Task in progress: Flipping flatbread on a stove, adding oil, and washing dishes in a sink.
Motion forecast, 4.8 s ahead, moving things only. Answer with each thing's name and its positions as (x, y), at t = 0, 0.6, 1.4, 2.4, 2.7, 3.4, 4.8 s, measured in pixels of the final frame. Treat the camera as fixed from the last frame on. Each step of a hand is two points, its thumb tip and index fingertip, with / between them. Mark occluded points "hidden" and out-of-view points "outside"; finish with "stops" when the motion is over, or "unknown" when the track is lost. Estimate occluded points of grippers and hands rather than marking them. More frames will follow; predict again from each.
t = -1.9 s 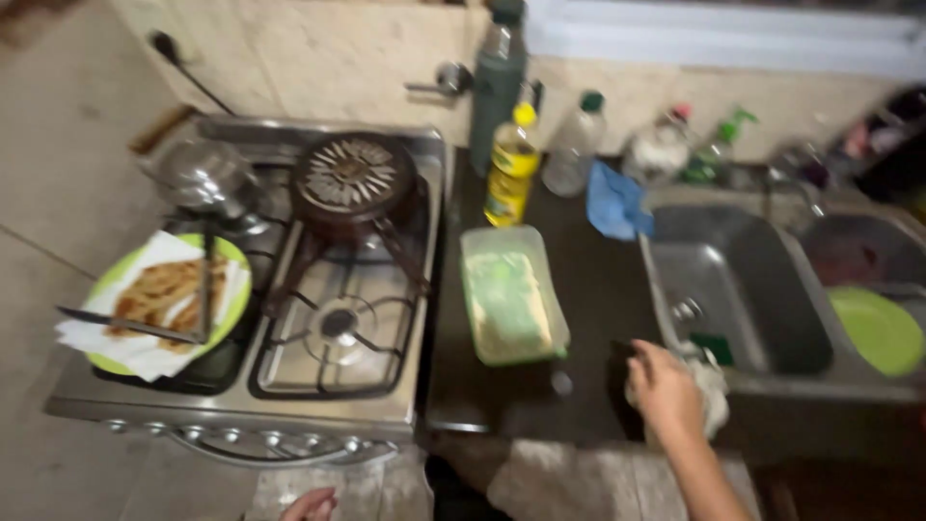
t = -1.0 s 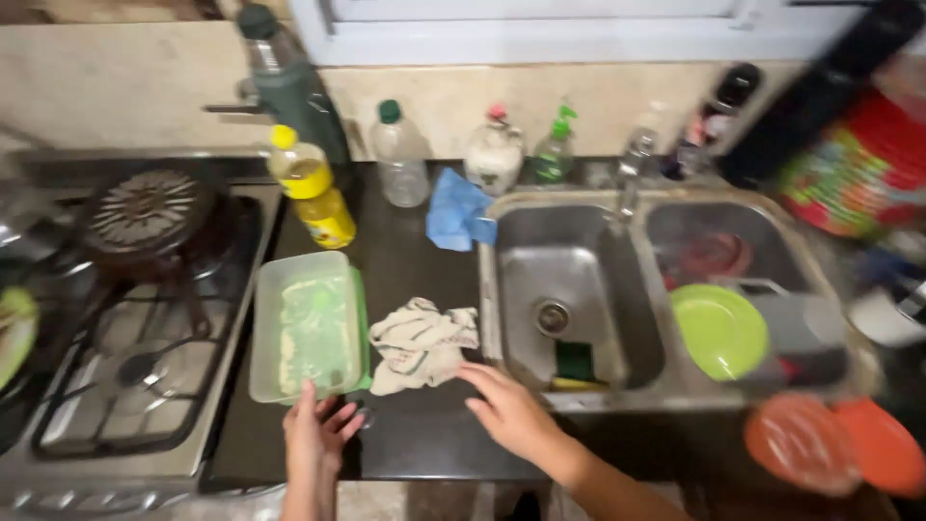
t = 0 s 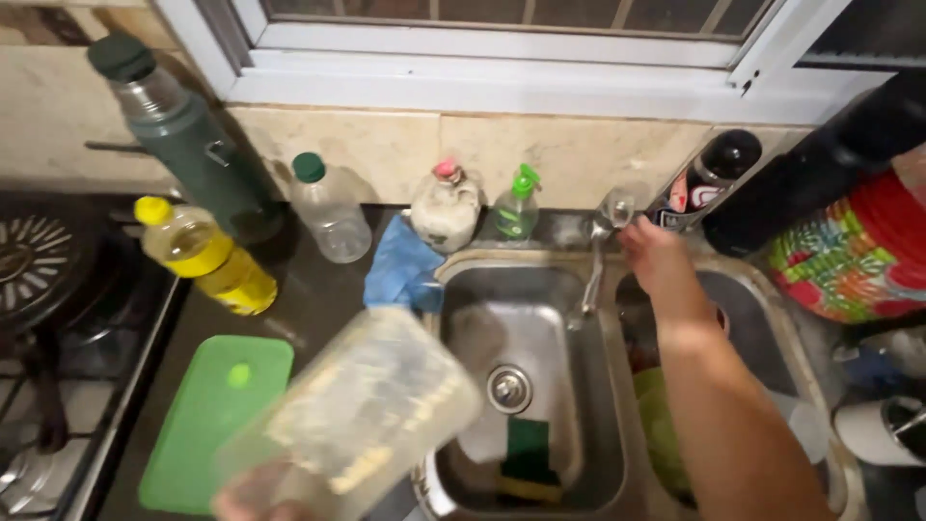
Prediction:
clear plastic container: (354, 417) (539, 361) (516, 320) (512, 371) (526, 367) (510, 389) (510, 373)
yellow and green sponge: (528, 485) (528, 485) hidden (544, 382) (510, 376) (523, 279) (550, 357)
left hand: (310, 446)/(330, 465) (489, 410)/(480, 393) (519, 353)/(467, 297) (497, 395)/(469, 387) (510, 407)/(513, 395) (516, 208)/(532, 166) (472, 395)/(452, 396)
right hand: (640, 215)/(633, 223) (601, 335)/(597, 318) (517, 483)/(530, 479) (548, 375)/(548, 351) (511, 391)/(519, 361) (534, 261)/(531, 265) (563, 365)/(561, 341)

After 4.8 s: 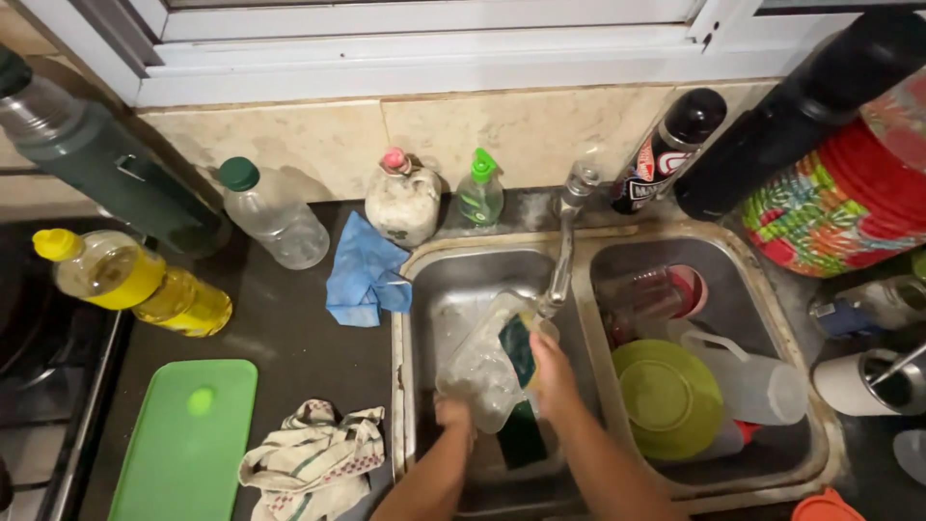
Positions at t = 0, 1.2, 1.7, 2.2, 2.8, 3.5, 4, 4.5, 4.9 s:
clear plastic container: (489, 362) (500, 347) (499, 347) (496, 352) (489, 339) (508, 365) stops
yellow and green sponge: (521, 350) hidden hidden (498, 336) hidden hidden (496, 343) (502, 339) (507, 336)
left hand: (454, 387)/(433, 390) (481, 345)/(450, 315) (480, 323)/(458, 299) (498, 346)/(470, 309) (478, 333)/(449, 299) (486, 324)/(462, 301) (489, 330)/(466, 308) (484, 335)/(460, 311) (477, 323)/(459, 305)
right hand: (536, 355)/(533, 329) (473, 331)/(464, 340) (468, 354)/(471, 354) (505, 327)/(496, 327) (473, 341)/(466, 341) (460, 397)/(458, 406) (497, 336)/(499, 335) (472, 339)/(467, 339) (459, 391)/(456, 402)

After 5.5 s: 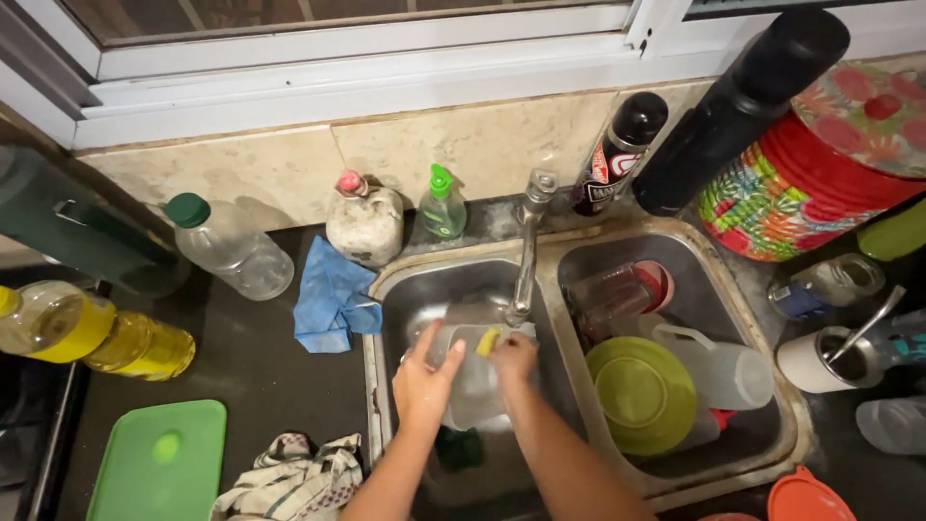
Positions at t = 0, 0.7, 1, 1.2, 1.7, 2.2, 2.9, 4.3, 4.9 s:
clear plastic container: (477, 376) (471, 369) (464, 376) (476, 389) (459, 372) (471, 336) (475, 356) (488, 385) (489, 367)
yellow and green sponge: (489, 342) (445, 409) (493, 347) (444, 339) (490, 328) (470, 364) (455, 462) stops
left hand: (464, 344)/(442, 323) (442, 339)/(424, 322) (443, 349)/(427, 322) (454, 363)/(441, 332) (424, 361)/(419, 313) (445, 371)/(431, 320) (442, 392)/(416, 385) (461, 379)/(449, 365) (463, 365)/(452, 342)
right hand: (498, 341)/(494, 342) (449, 411)/(449, 419) (500, 360)/(498, 335) (462, 350)/(453, 331) (502, 333)/(498, 315) (465, 371)/(464, 372) (511, 361)/(501, 359) (527, 369)/(526, 362) (506, 369)/(523, 332)

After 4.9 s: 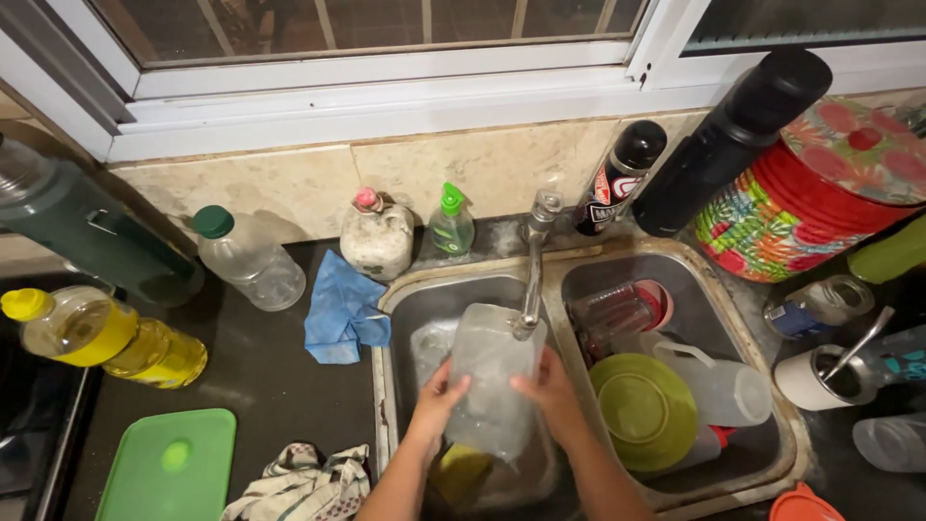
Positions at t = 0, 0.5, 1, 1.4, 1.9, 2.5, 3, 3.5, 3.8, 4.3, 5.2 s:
clear plastic container: (493, 379) (476, 378) (501, 373) (498, 371) (495, 393) (484, 381) (522, 365) (512, 377) (500, 375) (456, 380) (519, 475)
left hand: (469, 377)/(458, 355) (441, 380)/(430, 372) (453, 438)/(460, 404) (477, 387)/(461, 356) (508, 433)/(464, 385) (411, 366)/(421, 366) (456, 383)/(475, 392) (436, 373)/(459, 379) (424, 373)/(453, 379) (419, 371)/(390, 358) outside
right hand: (511, 381)/(527, 346) (511, 418)/(515, 379) (521, 387)/(542, 359) (530, 382)/(508, 382) (510, 383)/(504, 373) (479, 423)/(463, 409) (522, 426)/(518, 425) (472, 445)/(462, 402) (447, 437)/(453, 442) (505, 365)/(503, 361) outside/(534, 513)

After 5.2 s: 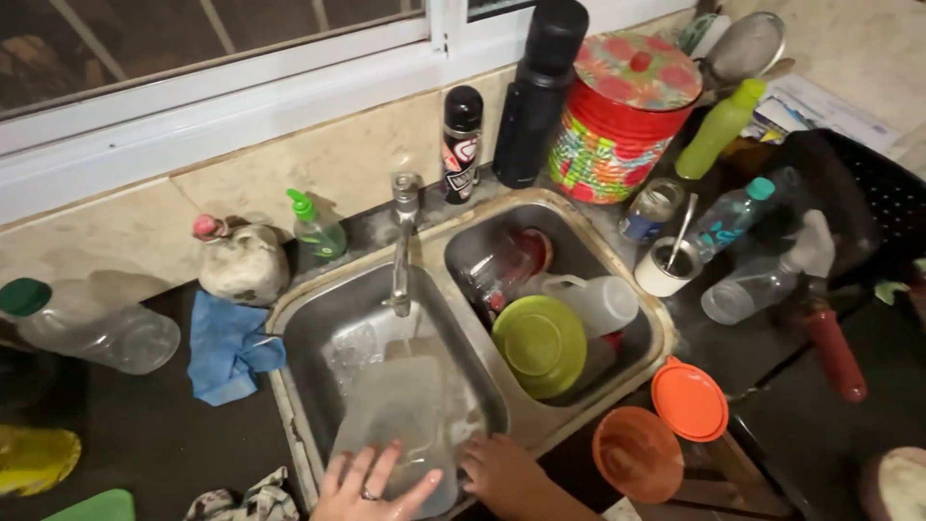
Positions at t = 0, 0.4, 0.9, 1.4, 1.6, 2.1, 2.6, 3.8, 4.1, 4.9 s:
clear plastic container: (398, 431) (493, 372) (436, 407) (396, 446) (398, 444) (360, 437) (530, 371) (583, 334) stops
small orange bowl: (638, 453) (638, 453) (638, 453) (638, 453) (638, 453) (638, 453) (638, 453) (452, 384) (390, 349) (368, 325)
left hand: (435, 515)/(439, 463) (528, 447)/(526, 393) (475, 448)/(447, 405) (374, 483)/(363, 478) (347, 468)/(333, 494) (335, 467)/(314, 450) (341, 484)/(333, 463) (405, 365)/(451, 364) (360, 333)/(399, 334) (373, 308)/(358, 304)
right hand: (460, 486)/(464, 467) (521, 478)/(516, 473) (488, 417)/(479, 402) (453, 436)/(449, 430) (458, 438)/(452, 429) (393, 512)/(369, 487) (613, 329)/(597, 323) (478, 356)/(476, 360) (422, 338)/(416, 336) (401, 433)/(403, 437)

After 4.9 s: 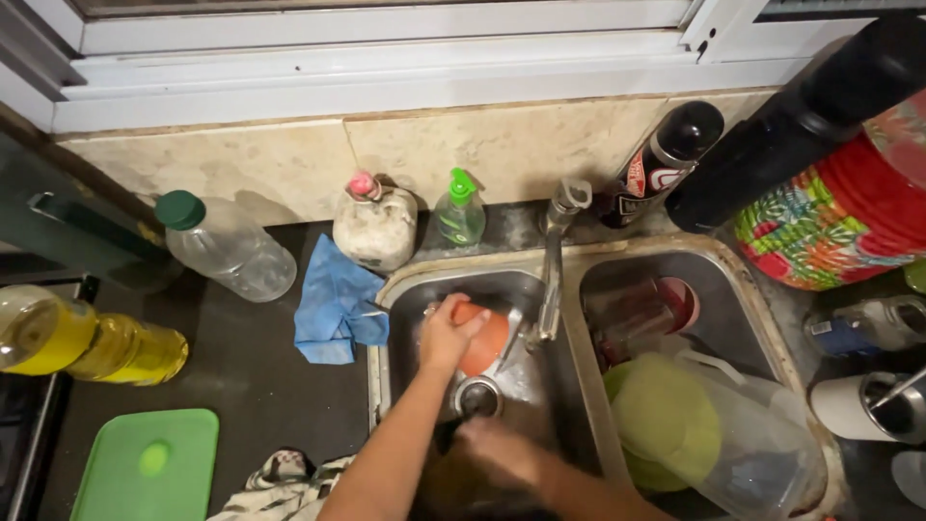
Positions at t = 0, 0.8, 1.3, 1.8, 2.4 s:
small orange bowl: (480, 337) (498, 372) (496, 363) (490, 373) (494, 361)
left hand: (487, 316)/(470, 303) (498, 336)/(495, 342) (498, 319)/(501, 350) (493, 330)/(494, 349) (480, 337)/(479, 352)
right hand: (466, 448)/(467, 452) (482, 403)/(482, 383) (488, 393)/(482, 363) (493, 396)/(497, 390) (489, 388)/(497, 383)

